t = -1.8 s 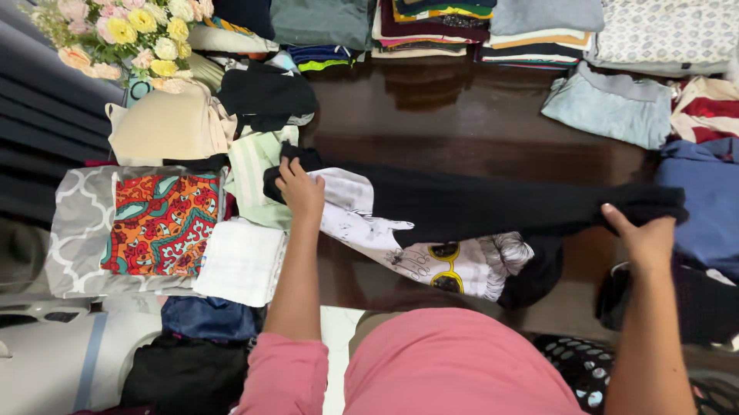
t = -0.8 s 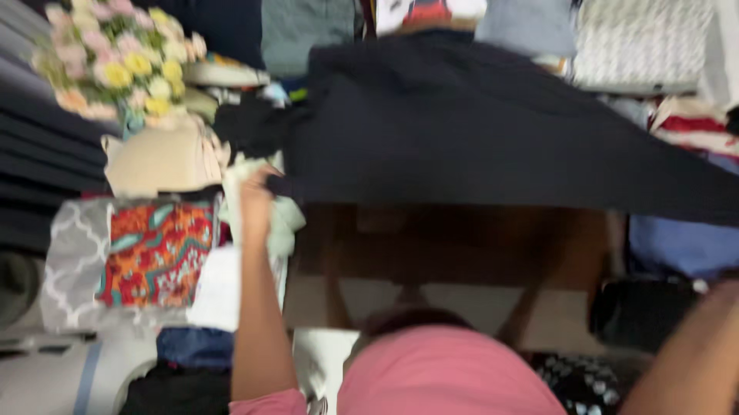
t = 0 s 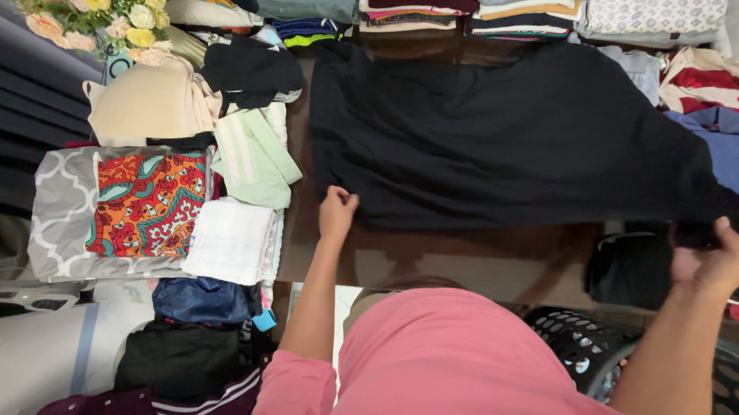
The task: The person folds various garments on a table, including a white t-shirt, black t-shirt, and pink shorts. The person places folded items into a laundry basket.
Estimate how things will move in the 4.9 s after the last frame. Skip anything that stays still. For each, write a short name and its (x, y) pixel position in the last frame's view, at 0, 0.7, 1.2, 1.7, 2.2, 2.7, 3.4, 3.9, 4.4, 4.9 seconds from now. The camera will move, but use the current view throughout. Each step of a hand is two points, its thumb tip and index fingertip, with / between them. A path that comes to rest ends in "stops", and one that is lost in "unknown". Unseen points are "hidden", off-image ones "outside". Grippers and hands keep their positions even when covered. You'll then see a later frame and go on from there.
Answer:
black graphic t-shirt: (508, 138) (504, 171) (469, 176) (469, 175) (442, 130) (473, 89) (437, 102) (391, 168) (400, 168) (398, 167)
left hand: (358, 201)/(348, 195) (275, 207)/(279, 192) (311, 193)/(310, 194) (315, 185)/(310, 192) (210, 123)/(209, 109) (115, 21)/(94, 12) (92, 87)/(76, 86) (310, 205)/(315, 191) (477, 198)/(475, 177) (498, 180)/(501, 167)
right hand: (718, 220)/(721, 200) (729, 132)/outside (661, 110)/(667, 98) (605, 154)/(605, 141) (687, 119)/(688, 104) outside (735, 145)/outside (521, 226)/(532, 199) (525, 186)/(532, 170) (525, 178)/(527, 170)

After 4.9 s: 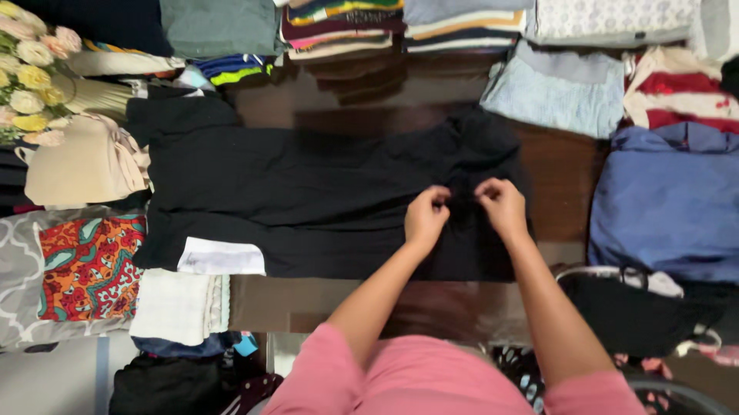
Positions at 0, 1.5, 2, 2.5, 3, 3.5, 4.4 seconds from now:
black graphic t-shirt: (341, 202) (348, 201) (338, 201) (351, 217) (354, 205) (348, 246) (331, 240)
left hand: (445, 210)/(448, 196) (435, 243)/(440, 224) (470, 247)/(474, 227) (203, 152)/(205, 136) (156, 168)/(147, 153) (158, 239)/(150, 241) (421, 263)/(430, 261)
right hand: (481, 199)/(483, 190) (554, 240)/(575, 238) (517, 255)/(521, 233) (513, 137)/(533, 125) (559, 154)/(567, 148) (509, 254)/(518, 246) (493, 269)/(509, 259)

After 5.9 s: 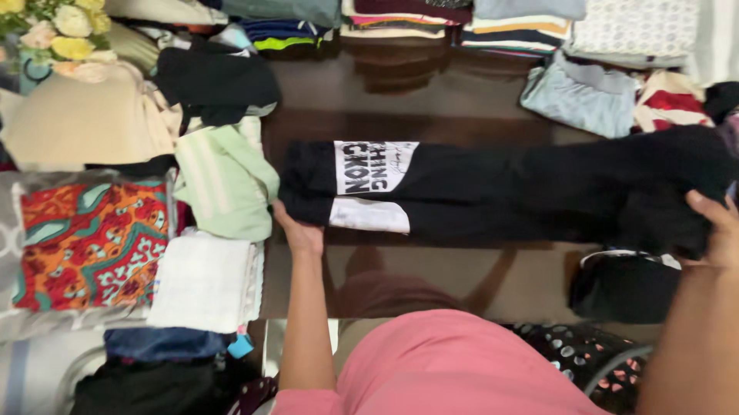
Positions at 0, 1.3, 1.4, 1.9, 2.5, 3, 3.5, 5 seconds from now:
black graphic t-shirt: (497, 190) (462, 196) (445, 198) (443, 196) (430, 190) outside outside hidden
left hand: (276, 202)/(295, 184) (391, 179)/(395, 175) (395, 179)/(390, 169) (380, 206)/(365, 182) (414, 184)/(402, 176) outside outside (569, 351)/(558, 341)
right hand: (694, 207)/(693, 178) (468, 211)/(479, 175) (461, 207)/(465, 174) (469, 220)/(489, 189) (443, 194)/(465, 179) outside outside (555, 345)/(564, 359)

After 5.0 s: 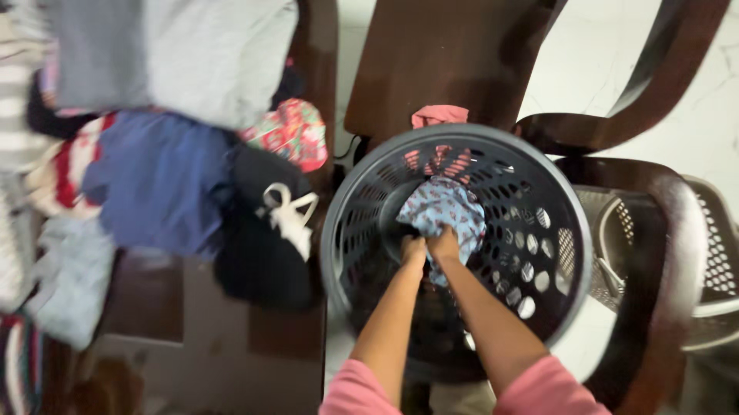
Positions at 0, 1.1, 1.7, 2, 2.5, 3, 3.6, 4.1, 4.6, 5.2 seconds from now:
light blue floral garment: (443, 221) outside outside outside hidden outside outside stops
pink shorts: (440, 118) (440, 118) (440, 118) (440, 118) (440, 118) (440, 118) (440, 118) (440, 118) (370, 231) (355, 210)
left hand: (427, 230)/(420, 230) outside outside outside outside outside outside (113, 384)/(89, 353) (349, 229)/(358, 209) (342, 209)/(354, 195)
right hand: (424, 236)/(439, 221) outside outside outside outside outside outside (103, 383)/(82, 352) (374, 210)/(372, 195) (322, 218)/(336, 207)

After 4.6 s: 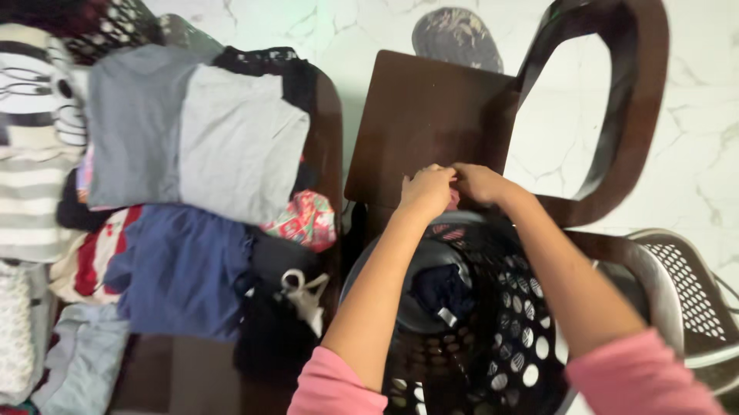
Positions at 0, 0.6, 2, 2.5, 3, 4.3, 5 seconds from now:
pink shorts: (450, 205) (433, 189) outside outside outside outside outside
left hand: (449, 194)/(453, 178) (430, 183)/(436, 173) outside outside outside outside outside
right hand: (456, 185)/(450, 174) (398, 201)/(407, 192) outside outside outside outside outside

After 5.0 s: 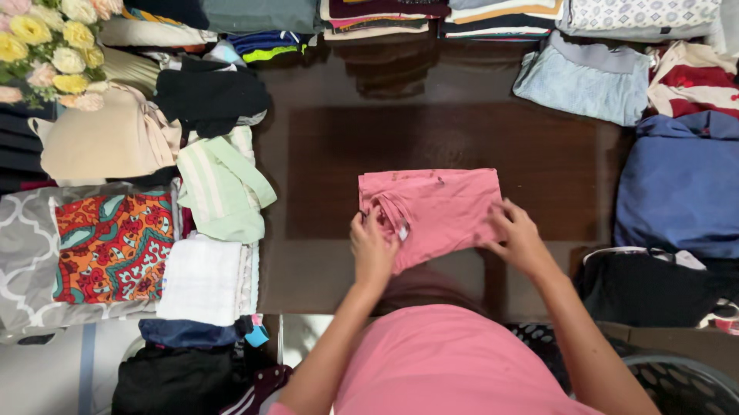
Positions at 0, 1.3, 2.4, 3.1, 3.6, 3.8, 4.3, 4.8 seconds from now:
pink shorts: (430, 213) (420, 194) outside hidden hidden hidden hidden hidden
small navy garment: (547, 374) (547, 374) (547, 374) (547, 374) (537, 361) (515, 343) (513, 357) (715, 374)
left hand: (397, 236)/(383, 209) (398, 187)/(377, 168) (432, 72)/(434, 47) (626, 387)/(661, 370) (631, 405)/(643, 398) (602, 401)/(606, 394) outside/(659, 412) outside
right hand: (484, 237)/(485, 215) (450, 186)/(437, 162) (447, 59)/(446, 31) (637, 391)/(662, 376) (576, 362)/(586, 354) (559, 355)/(578, 347) (549, 366)/(547, 352) outside

